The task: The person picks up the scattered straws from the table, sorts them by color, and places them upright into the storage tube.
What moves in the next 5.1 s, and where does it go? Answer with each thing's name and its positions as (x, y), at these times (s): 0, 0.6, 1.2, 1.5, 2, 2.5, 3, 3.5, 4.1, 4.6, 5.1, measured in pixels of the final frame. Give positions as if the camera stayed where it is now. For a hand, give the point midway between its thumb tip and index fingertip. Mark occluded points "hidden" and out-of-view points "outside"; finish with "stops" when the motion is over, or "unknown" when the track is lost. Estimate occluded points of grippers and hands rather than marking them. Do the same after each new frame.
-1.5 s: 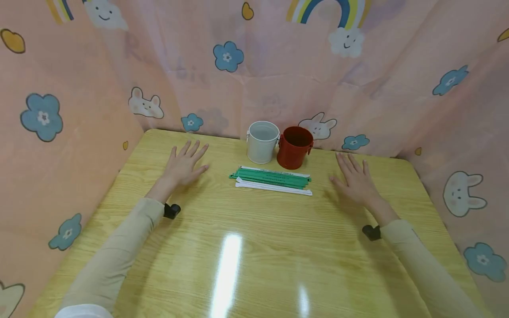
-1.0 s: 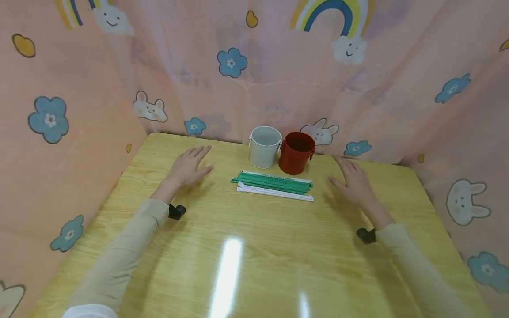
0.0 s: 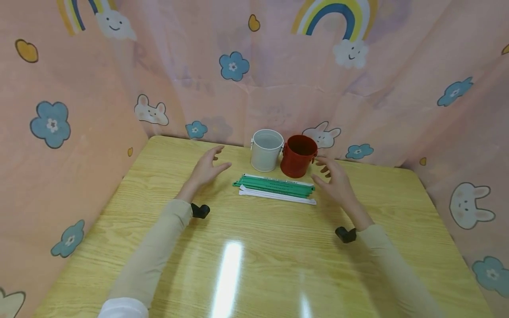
white paper-wrapped straw: (278, 194) (278, 194) (278, 194) (278, 194) (278, 194) (278, 194) (279, 196) (279, 196) (286, 196) (293, 189) (296, 178)
left hand: (236, 154) (245, 150) (255, 149) (257, 146) (261, 146) (266, 145) (268, 146) stops
right hand: (320, 167) (304, 175) (291, 187) (286, 190) (285, 193) (284, 195) (283, 196) (284, 198) (291, 196) (298, 189) (298, 177)

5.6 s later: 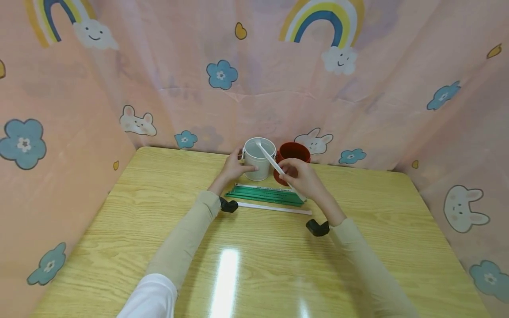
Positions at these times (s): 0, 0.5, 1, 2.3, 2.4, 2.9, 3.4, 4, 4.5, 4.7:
white paper-wrapped straw: (282, 172) (275, 157) (274, 146) (274, 125) (274, 126) (272, 132) (268, 139) (267, 141) stops
right hand: (286, 172) (282, 159) (279, 147) (279, 127) (278, 128) (277, 134) (275, 138) (275, 141) stops

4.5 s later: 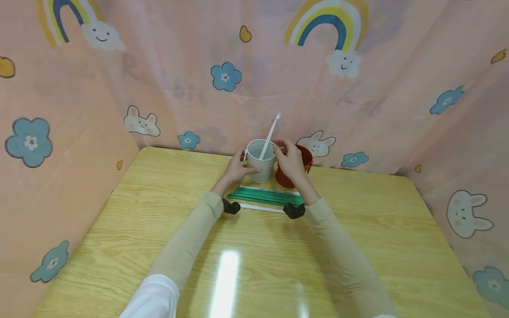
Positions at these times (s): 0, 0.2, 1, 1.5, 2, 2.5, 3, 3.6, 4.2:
right hand: (280, 143) (280, 145) (280, 160) (281, 169) (273, 189) (270, 202) (272, 208) stops

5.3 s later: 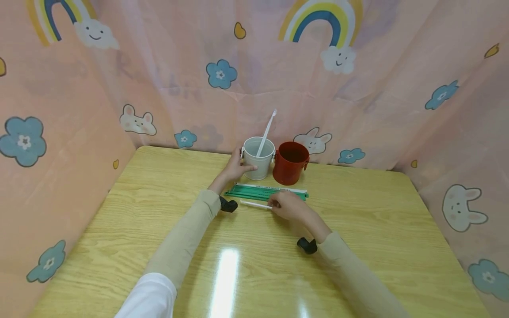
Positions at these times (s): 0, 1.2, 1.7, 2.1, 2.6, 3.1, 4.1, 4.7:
white paper-wrapped straw: (276, 209) (280, 177) (278, 159) (281, 145) (283, 130) (278, 129) (273, 137) (266, 140)
right hand: (278, 206) (284, 174) (284, 155) (289, 142) (290, 129) (287, 127) (281, 134) (279, 137)

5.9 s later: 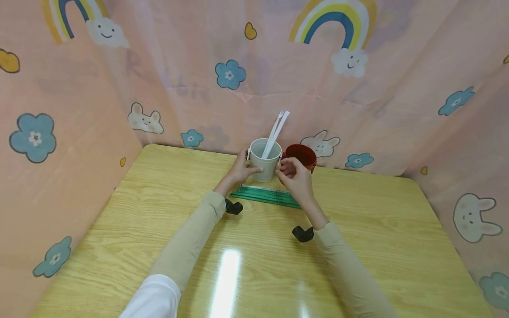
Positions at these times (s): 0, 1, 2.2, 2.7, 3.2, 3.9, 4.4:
white wrapped straw with printed text: (278, 191) (278, 191) (278, 192) (279, 193) (284, 192) (287, 176) (289, 155)
right hand: (285, 166) (276, 184) (275, 190) (276, 191) (281, 190) (288, 173) (294, 153)

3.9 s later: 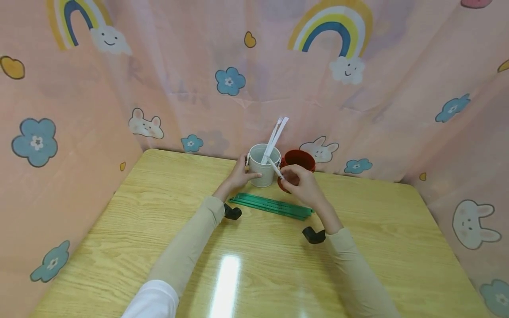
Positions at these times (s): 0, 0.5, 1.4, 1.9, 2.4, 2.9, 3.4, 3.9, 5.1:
white wrapped straw with printed text: (285, 181) (287, 160) (293, 149) (298, 143) (283, 146) stops
right hand: (287, 177) (293, 158) (303, 146) (305, 140) (291, 146) (287, 151) (289, 152) (305, 157) (304, 164)

